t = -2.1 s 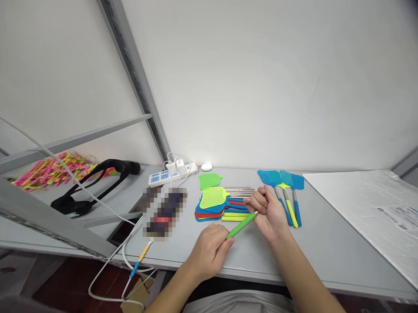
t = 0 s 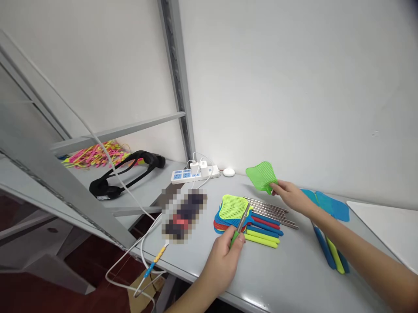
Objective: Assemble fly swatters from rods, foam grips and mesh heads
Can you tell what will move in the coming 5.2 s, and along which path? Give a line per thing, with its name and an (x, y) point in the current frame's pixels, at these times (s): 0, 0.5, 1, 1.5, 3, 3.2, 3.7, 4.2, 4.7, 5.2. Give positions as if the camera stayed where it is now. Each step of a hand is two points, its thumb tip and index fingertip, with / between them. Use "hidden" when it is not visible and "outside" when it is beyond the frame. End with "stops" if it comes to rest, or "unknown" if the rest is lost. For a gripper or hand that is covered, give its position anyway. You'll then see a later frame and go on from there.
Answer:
green foam grip: (234, 238) (247, 248) (249, 247) (250, 250) (250, 249) (252, 250) (251, 248) (251, 250) hidden hidden
telescopic metal rod: (243, 218) (262, 235) (263, 236) (265, 239) (267, 240) (269, 243) (267, 241) (266, 243) (270, 239) (288, 234)
green mesh swatter head: (262, 177) (289, 203) (305, 213) (309, 215) (316, 219) (315, 219) (306, 215) (311, 220) (311, 218) (319, 215)
left hand: (244, 233)/(244, 246) (257, 246)/(258, 255) (259, 248)/(261, 249) (258, 251)/(260, 253) (258, 252)/(263, 253) (259, 252)/(263, 252) (258, 253)/(261, 253) (257, 254)/(260, 257) (257, 248)/(263, 240) (279, 242)/(282, 237)
right hand: (271, 183)/(273, 193) (285, 218)/(283, 229) (295, 227)/(292, 245) (296, 229)/(297, 247) (298, 236)/(297, 249) (299, 235)/(300, 251) (296, 229)/(300, 251) (294, 236)/(296, 253) (289, 224)/(299, 250) (291, 220)/(300, 244)

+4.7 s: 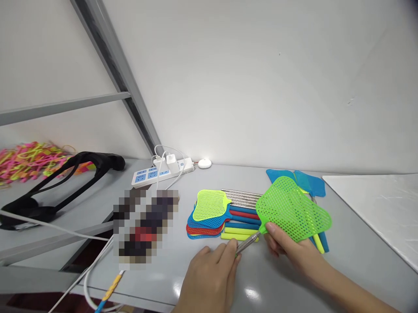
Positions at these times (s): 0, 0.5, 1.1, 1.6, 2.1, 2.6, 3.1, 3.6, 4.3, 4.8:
green foam grip: hidden hidden (228, 255) (157, 244) (184, 228) (187, 224) (143, 227) (195, 222) (136, 220) (149, 220)
telescopic metal rod: (248, 243) (268, 232) (270, 239) (251, 219) (269, 221) (285, 223) (275, 199) (330, 219) (296, 206) (300, 203)
green mesh swatter head: (291, 210) (299, 205) (327, 226) (348, 195) (385, 205) (412, 218) (410, 163) hidden hidden hidden
left hand: (233, 257)/(240, 245) (258, 243)/(262, 235) (266, 239)/(271, 261) (202, 215)/(200, 251) (223, 211)/(223, 242) (221, 208)/(216, 239) (190, 202)/(192, 234) (233, 208)/(232, 202) (176, 202)/(171, 233) (166, 203)/(166, 231)
right hand: (268, 221)/(280, 250) (270, 216)/(280, 241) (276, 225)/(285, 250) (304, 191)/(316, 213) (282, 209)/(286, 241) (279, 210)/(292, 239) (321, 177)/(331, 204) (283, 208)/(295, 237) (314, 188)/(328, 218) (323, 184)/(335, 213)

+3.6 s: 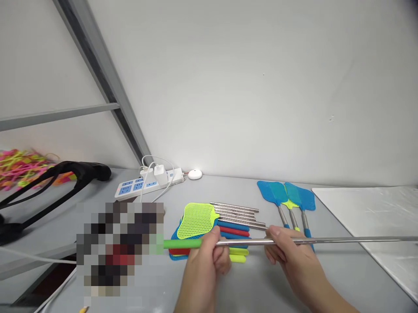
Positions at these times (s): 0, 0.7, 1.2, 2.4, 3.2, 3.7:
green foam grip: (177, 244) (106, 247) (122, 245) (121, 233) (164, 230) (142, 238)
telescopic metal rod: (317, 241) (281, 227) (285, 224) (249, 221) (259, 224) (237, 233)
green mesh swatter head: hidden hidden hidden (401, 206) (378, 220) (359, 230)
left hand: (218, 227)/(219, 220) (155, 223)/(147, 260) (144, 225)/(141, 257) (135, 220)/(131, 243) (171, 215)/(177, 239) (149, 224)/(155, 248)
right hand: (270, 227)/(283, 261) (300, 206)/(315, 239) (309, 202)/(322, 233) (307, 197)/(313, 226) (309, 202)/(303, 231) (311, 212)/(284, 200)

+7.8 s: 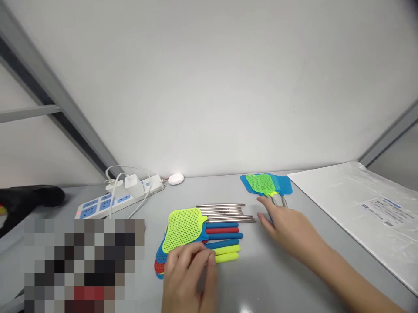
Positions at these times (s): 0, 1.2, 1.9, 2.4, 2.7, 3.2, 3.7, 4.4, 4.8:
yellow foam grip: (223, 257) (240, 272) (223, 287) (227, 291) (225, 282) (231, 280) (233, 303) (225, 312) (227, 309)
telescopic metal rod: (232, 221) (229, 183) (262, 225) (274, 239) (273, 249) (266, 246) (248, 279) (228, 254) (221, 239)
right hand: (263, 213)/(260, 201) (241, 188)/(246, 193) (261, 223)/(256, 249) (255, 259)/(249, 261) (249, 272)/(244, 271) (235, 284)/(227, 273) (207, 273)/outside (196, 266)/(198, 287) (202, 262)/(192, 279)

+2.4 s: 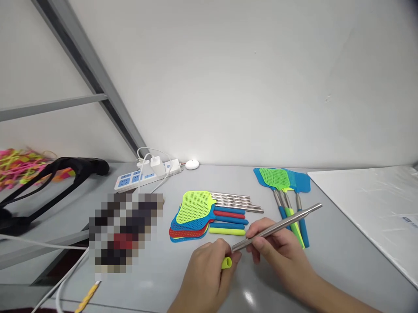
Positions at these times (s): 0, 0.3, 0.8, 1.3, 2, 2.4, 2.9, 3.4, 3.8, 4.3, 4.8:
yellow foam grip: (227, 263) (226, 256) (231, 255) (230, 271) (220, 272) (223, 270) (226, 270) (211, 261) (199, 255) (186, 247) (180, 259)
telescopic metal rod: (277, 227) (275, 235) (267, 230) (242, 248) (227, 226) (224, 216) (230, 224) (227, 227) (226, 232) (141, 235) (140, 240)
left hand: (231, 253)/(228, 266) (226, 251)/(227, 262) (238, 253)/(245, 251) (241, 260)/(244, 241) (212, 242)/(229, 222) (226, 224)/(241, 232) (235, 234)/(247, 244) (232, 235)/(246, 242) (232, 237)/(241, 247) (106, 225)/(134, 230) (120, 230)/(130, 235)
right hand: (254, 238)/(248, 240) (247, 248)/(242, 247) (232, 254)/(226, 244) (206, 232)/(212, 268) (199, 229)/(200, 246) (205, 229)/(196, 241) (213, 238)/(197, 244) (212, 240)/(194, 246) (212, 244)/(197, 248) (198, 270)/(203, 264) (197, 278)/(204, 284)

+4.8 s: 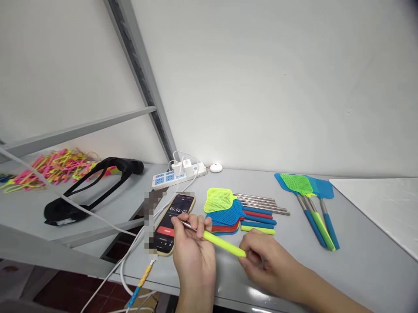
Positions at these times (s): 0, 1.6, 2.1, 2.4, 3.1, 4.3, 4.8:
telescopic metal rod: (189, 226) (243, 238) (281, 228) (286, 226) (293, 237) (288, 229) (282, 226)
yellow mesh swatter head: (219, 200) (238, 188) (320, 186) (332, 184) (312, 193) (322, 191) (314, 194)
left hand: (176, 215)/(186, 219) (244, 240)/(253, 235) (284, 231)/(282, 222) (292, 228)/(289, 219) (303, 236)/(301, 253) (289, 235)/(301, 247) (288, 226)/(296, 235)
right hand: (242, 260)/(250, 265) (238, 184)/(239, 190) (318, 193)/(316, 206) (328, 192)/(319, 199) (310, 215)/(303, 218) (306, 214)/(310, 231) (296, 215)/(286, 213)

